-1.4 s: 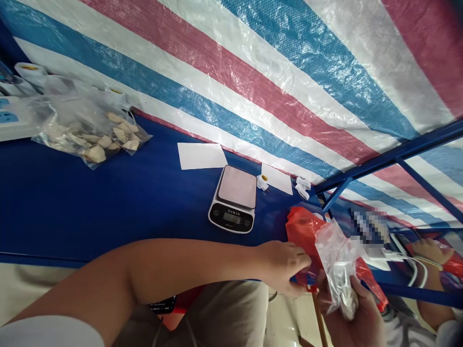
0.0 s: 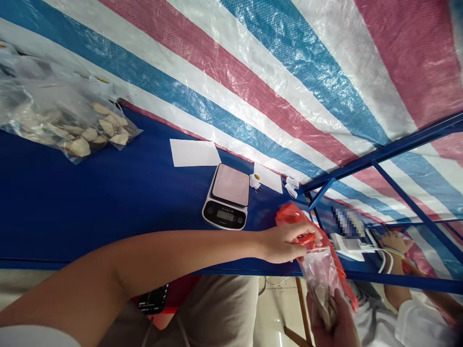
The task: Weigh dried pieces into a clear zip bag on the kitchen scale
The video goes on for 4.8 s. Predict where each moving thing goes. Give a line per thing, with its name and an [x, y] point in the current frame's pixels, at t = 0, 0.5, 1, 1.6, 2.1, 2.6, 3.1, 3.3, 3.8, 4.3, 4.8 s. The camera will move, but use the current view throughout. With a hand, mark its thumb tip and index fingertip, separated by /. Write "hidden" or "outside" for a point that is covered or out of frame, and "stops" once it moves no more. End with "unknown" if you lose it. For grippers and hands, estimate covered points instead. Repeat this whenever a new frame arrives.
clear zip bag: [320, 282] [339, 278] [326, 249] [306, 237] [301, 240] [299, 241] [301, 238] [301, 239] [298, 240] stops
red plastic carrier bag: [307, 231] [312, 239] [305, 241] [297, 242] [298, 246] [299, 245] [307, 244] [304, 245] [302, 243] [306, 239] [306, 237]
left hand: [305, 255]/[320, 245] [308, 248]/[323, 233] [311, 241]/[321, 223] [304, 243]/[308, 231] [299, 232]/[301, 235] [299, 236]/[300, 238] [288, 231]/[293, 235] [297, 238]/[295, 237] [294, 232]/[292, 234] [289, 233]/[287, 233] [284, 232]/[285, 235]
right hand: [331, 288]/[324, 286] [323, 276]/[339, 284] [319, 257]/[334, 248] [301, 241]/[301, 232] [294, 238]/[299, 240] [293, 236]/[296, 237] [294, 236]/[296, 230] [293, 238]/[295, 232] [291, 235]/[292, 229] [292, 240]/[294, 234] [294, 241]/[293, 237]

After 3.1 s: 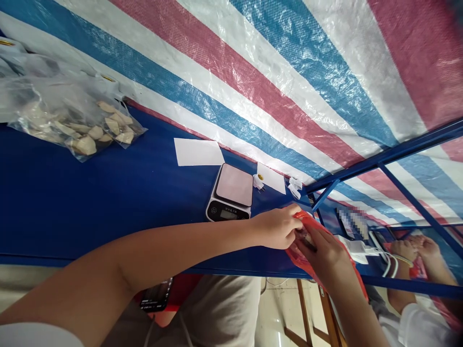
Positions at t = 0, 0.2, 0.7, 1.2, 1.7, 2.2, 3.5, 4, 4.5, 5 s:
clear zip bag: [305, 239] [305, 241] [302, 241] [302, 241] [301, 242] [301, 242] [327, 226] [301, 214] [274, 202] [246, 190]
red plastic carrier bag: [311, 246] [308, 246] [305, 244] [309, 241] [309, 239] [310, 238] [312, 240] [317, 248] [321, 270] [328, 263]
left hand: [292, 232]/[296, 236] [301, 239]/[299, 238] [298, 234]/[296, 235] [293, 234]/[290, 234] [288, 233]/[288, 236] [294, 236]/[287, 238] [300, 218]/[314, 205] [299, 218]/[309, 209] [278, 246]/[281, 222] [207, 168]/[238, 180]
right hand: [298, 237]/[300, 231] [296, 239]/[299, 233] [295, 236]/[296, 230] [296, 241]/[298, 235] [297, 242]/[296, 238] [294, 242]/[298, 243] [347, 229]/[344, 228] unknown

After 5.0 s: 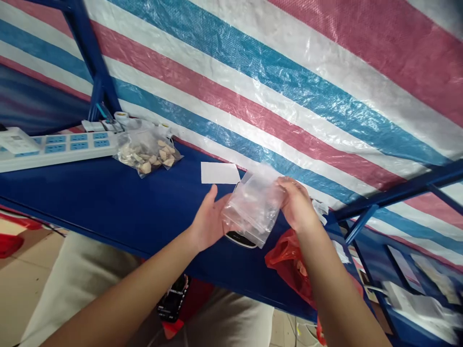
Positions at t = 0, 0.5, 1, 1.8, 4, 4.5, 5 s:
clear zip bag: [253, 204] [205, 192] [192, 204] [186, 199] [203, 182] stops
pair of clear zip bags: [147, 149] [147, 149] [147, 149] [147, 149] [147, 149] [162, 134] [323, 317]
left hand: [219, 183]/[246, 195] [203, 189]/[196, 179] [209, 198]/[212, 182] [209, 205]/[216, 188] [151, 136]/[133, 118] [170, 133]/[168, 140] [353, 300]/[333, 291]
right hand: [279, 179]/[280, 184] [260, 181]/[262, 181] [302, 227]/[301, 221] [281, 286]/[281, 275] unknown

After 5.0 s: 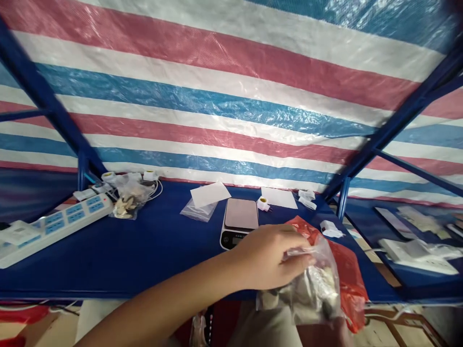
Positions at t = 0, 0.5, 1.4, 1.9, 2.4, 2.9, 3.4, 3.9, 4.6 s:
red plastic carrier bag: [341, 268] [341, 268] [341, 268] [313, 257] [300, 253] [289, 247] [290, 243] [290, 244] [296, 249]
pair of clear zip bags: [307, 284] [328, 276] [325, 263] [406, 288] [372, 271] [361, 266] [344, 254] [313, 243] [303, 235]
left hand: [315, 261]/[308, 261] [351, 274]/[329, 252] [302, 245]/[310, 227] [290, 272]/[290, 235] [297, 230]/[301, 215] [286, 224]/[297, 205] [287, 223]/[299, 203] [289, 222]/[300, 204] [291, 229]/[292, 231]
right hand: [321, 305]/[305, 274] [343, 292]/[323, 274] [348, 297]/[333, 274] [417, 328]/[381, 313] [374, 319]/[350, 275] [355, 288]/[355, 286] [332, 272]/[340, 266] [314, 249]/[311, 242] [304, 241]/[303, 237]

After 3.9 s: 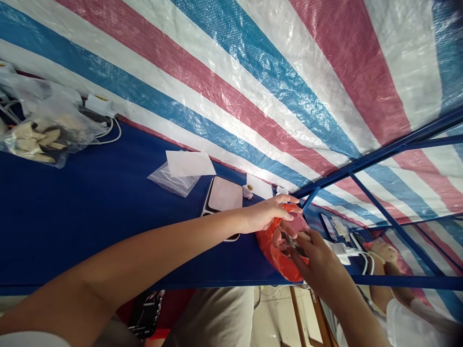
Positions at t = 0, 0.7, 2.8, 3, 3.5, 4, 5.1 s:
pair of clear zip bags: [293, 241] [290, 234] [306, 249] [184, 246] [126, 233] [116, 236] [128, 235]
left hand: [295, 224]/[301, 206] [282, 227]/[283, 229] [282, 240]/[290, 217] [180, 226]/[178, 202] [92, 227]/[98, 204] [84, 222]/[99, 205] [127, 252]/[141, 220]
right hand: [295, 247]/[291, 240] [292, 240]/[288, 235] [311, 262]/[314, 254] [223, 243]/[220, 243] [9, 300]/[75, 227] [109, 246]/[149, 206] [137, 244]/[142, 214]

